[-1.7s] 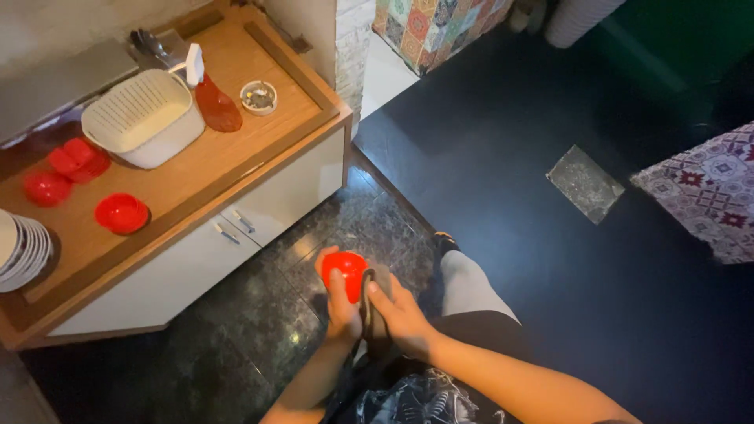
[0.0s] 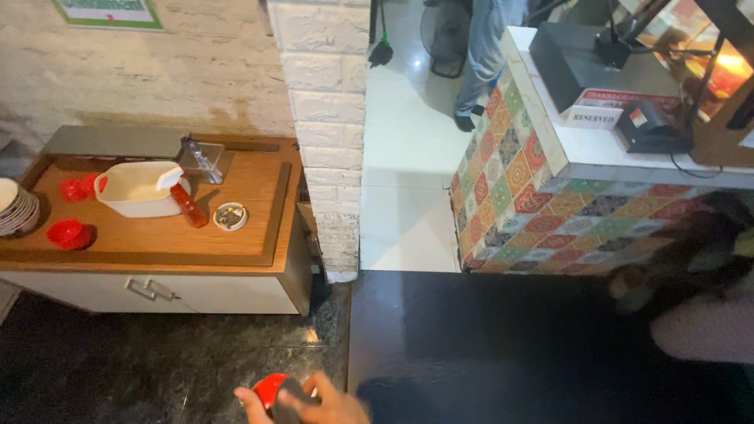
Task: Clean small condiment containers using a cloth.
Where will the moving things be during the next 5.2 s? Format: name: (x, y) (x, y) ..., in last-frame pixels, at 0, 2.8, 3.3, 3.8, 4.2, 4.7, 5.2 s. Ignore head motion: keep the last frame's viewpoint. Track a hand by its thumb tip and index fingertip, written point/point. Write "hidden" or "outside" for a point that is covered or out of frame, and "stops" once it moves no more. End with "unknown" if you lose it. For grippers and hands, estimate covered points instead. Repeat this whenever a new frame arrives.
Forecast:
small red condiment bowl: hidden (291, 325) (268, 314) (247, 303) (283, 297) (279, 281) (291, 308)
dark gray cloth: (290, 400) (317, 295) (255, 297) (254, 279) (305, 282) (304, 288) (304, 271)
right hand: (300, 412)/(295, 391) (308, 290)/(300, 284) (247, 303)/(248, 293) (243, 277)/(246, 273) (300, 275)/(295, 271) (300, 285)/(299, 276) (296, 267)/(295, 256)

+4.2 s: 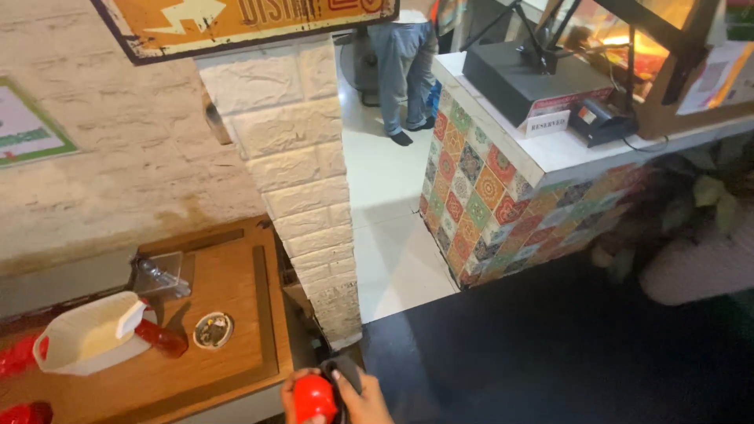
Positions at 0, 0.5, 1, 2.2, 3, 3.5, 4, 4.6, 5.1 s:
small red condiment bowl: (313, 398) (311, 388) (328, 408) (317, 384) (326, 372) (330, 368) (345, 396) (360, 388) (350, 402)
dark gray cloth: (343, 379) (350, 391) (349, 376) (337, 386) (362, 363) (363, 363) (366, 373) (377, 353) (369, 372)
left hand: (309, 373)/(312, 363) (295, 389)/(293, 369) (324, 397)/(328, 382) (299, 380)/(329, 365) (292, 368)/(322, 349) (303, 371)/(330, 348) (329, 397)/(341, 386) (358, 404)/(360, 395) (370, 410)/(359, 376)
right hand: (336, 375)/(327, 370) (344, 390)/(337, 378) (340, 376)/(332, 361) (334, 395)/(324, 371) (354, 365)/(350, 344) (357, 361)/(351, 345) (358, 371)/(353, 358) (369, 348)/(362, 346) (363, 377)/(351, 360)

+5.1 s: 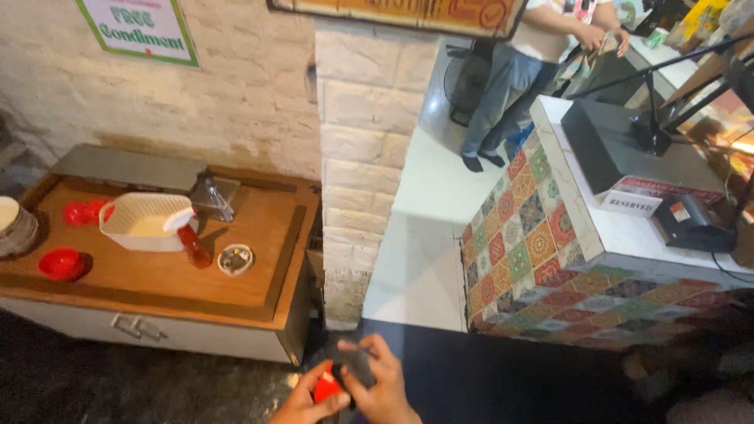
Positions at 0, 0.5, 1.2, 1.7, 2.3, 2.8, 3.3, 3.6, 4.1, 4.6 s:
small red condiment bowl: (328, 385) (342, 391) (339, 399) (348, 399) (357, 395) (364, 392) (349, 407) (356, 384) (364, 417) (364, 408)
dark gray cloth: (355, 366) (367, 371) (361, 385) (375, 384) (388, 370) (400, 377) (372, 388) (388, 382) (383, 391) (379, 378)
left hand: (342, 402)/(346, 366) (361, 411)/(353, 384) (353, 416)/(353, 371) outside/(367, 373) (363, 423)/(366, 385) (364, 412)/(374, 384) (360, 421)/(368, 389) (363, 414)/(361, 395) outside/(370, 411) outside/(379, 386)
right hand: (347, 368)/(343, 347) (359, 372)/(357, 346) (356, 390)/(350, 364) (363, 385)/(362, 360) (380, 364)/(371, 355) (394, 367)/(385, 359) (362, 389)/(359, 370) (384, 371)/(374, 356) (375, 396)/(369, 374) (369, 383)/(365, 360)

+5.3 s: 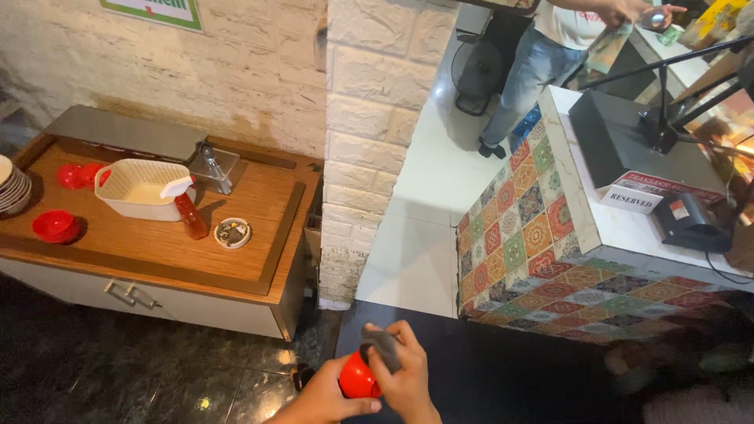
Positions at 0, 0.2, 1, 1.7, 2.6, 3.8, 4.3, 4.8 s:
small red condiment bowl: (359, 376) (359, 368) (324, 355) (314, 343) (280, 301) (297, 313) (294, 312) (281, 310)
dark gray cloth: (382, 350) (395, 344) (357, 351) (322, 370) (286, 335) (287, 323) (273, 327) (270, 331)
left hand: (376, 406)/(377, 367) (370, 404)/(374, 379) (318, 344)/(336, 333) (308, 338)/(329, 346) (267, 299)/(265, 287) (289, 300)/(304, 305) (287, 299)/(296, 312) (271, 295)/(288, 304)
right hand: (373, 349)/(369, 332) (386, 344)/(380, 329) (347, 350)/(347, 336) (313, 378)/(313, 350) (280, 339)/(291, 309) (277, 324)/(281, 323) (263, 340)/(264, 325) (268, 332)/(276, 335)

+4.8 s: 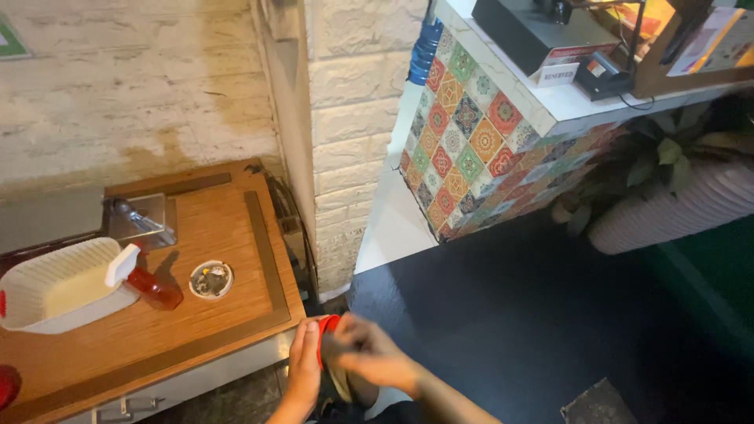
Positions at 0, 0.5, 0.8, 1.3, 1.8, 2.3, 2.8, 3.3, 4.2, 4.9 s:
small red condiment bowl: (329, 332) (333, 337) (341, 327) (339, 325) (335, 326) (337, 314) (351, 326) (347, 350) (405, 355) (396, 374)
dark gray cloth: (337, 357) (348, 347) (351, 338) (348, 347) (348, 360) (381, 309) (397, 315) (390, 364) (417, 345) (411, 362)
left hand: (312, 323)/(330, 322) (320, 322)/(338, 322) (324, 315)/(340, 317) (326, 313)/(338, 312) (324, 311)/(336, 314) (319, 308)/(323, 302) (334, 321)/(360, 313) (341, 365)/(345, 325) (410, 366)/(368, 325) (365, 358)/(366, 319)
right hand: (336, 360)/(345, 357) (350, 342)/(350, 335) (345, 345)/(345, 341) (342, 359)/(334, 348) (341, 359)/(326, 329) (384, 289)/(376, 281) (393, 317)/(383, 289) (400, 392)/(377, 369) (401, 319)/(378, 318) (405, 381)/(395, 354)

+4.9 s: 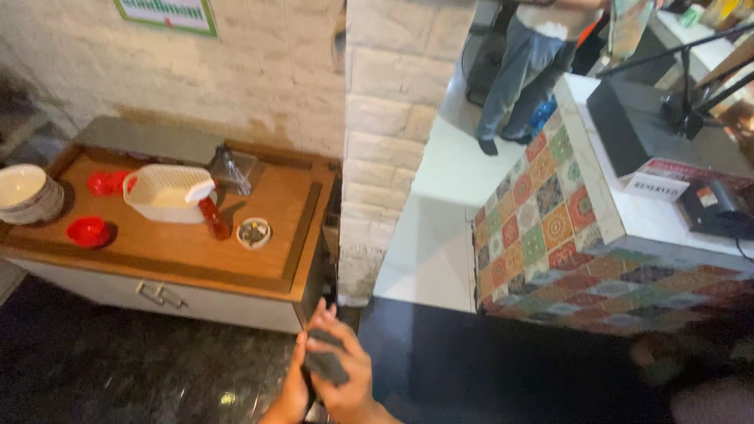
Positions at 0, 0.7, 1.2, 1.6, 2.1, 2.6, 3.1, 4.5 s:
small red condiment bowl: (310, 361) (303, 375) (347, 361) (314, 345) (284, 352) (170, 323) (98, 229) (118, 256)
dark gray cloth: (324, 358) (324, 374) (349, 387) (338, 365) (295, 363) (178, 304) (143, 280) (104, 213)
left hand: (299, 338)/(324, 313) (303, 331)/(327, 310) (349, 373)/(358, 318) (300, 345)/(310, 307) (271, 328)/(285, 305) (147, 307)/(157, 298) (121, 240)/(104, 216) (96, 196)/(120, 184)
right hand: (313, 370)/(312, 341) (316, 388)/(310, 360) (365, 340)/(337, 331) (330, 364)/(327, 334) (292, 326)/(285, 316) (165, 294)/(168, 288) (141, 258)/(152, 260) (108, 201)/(131, 195)

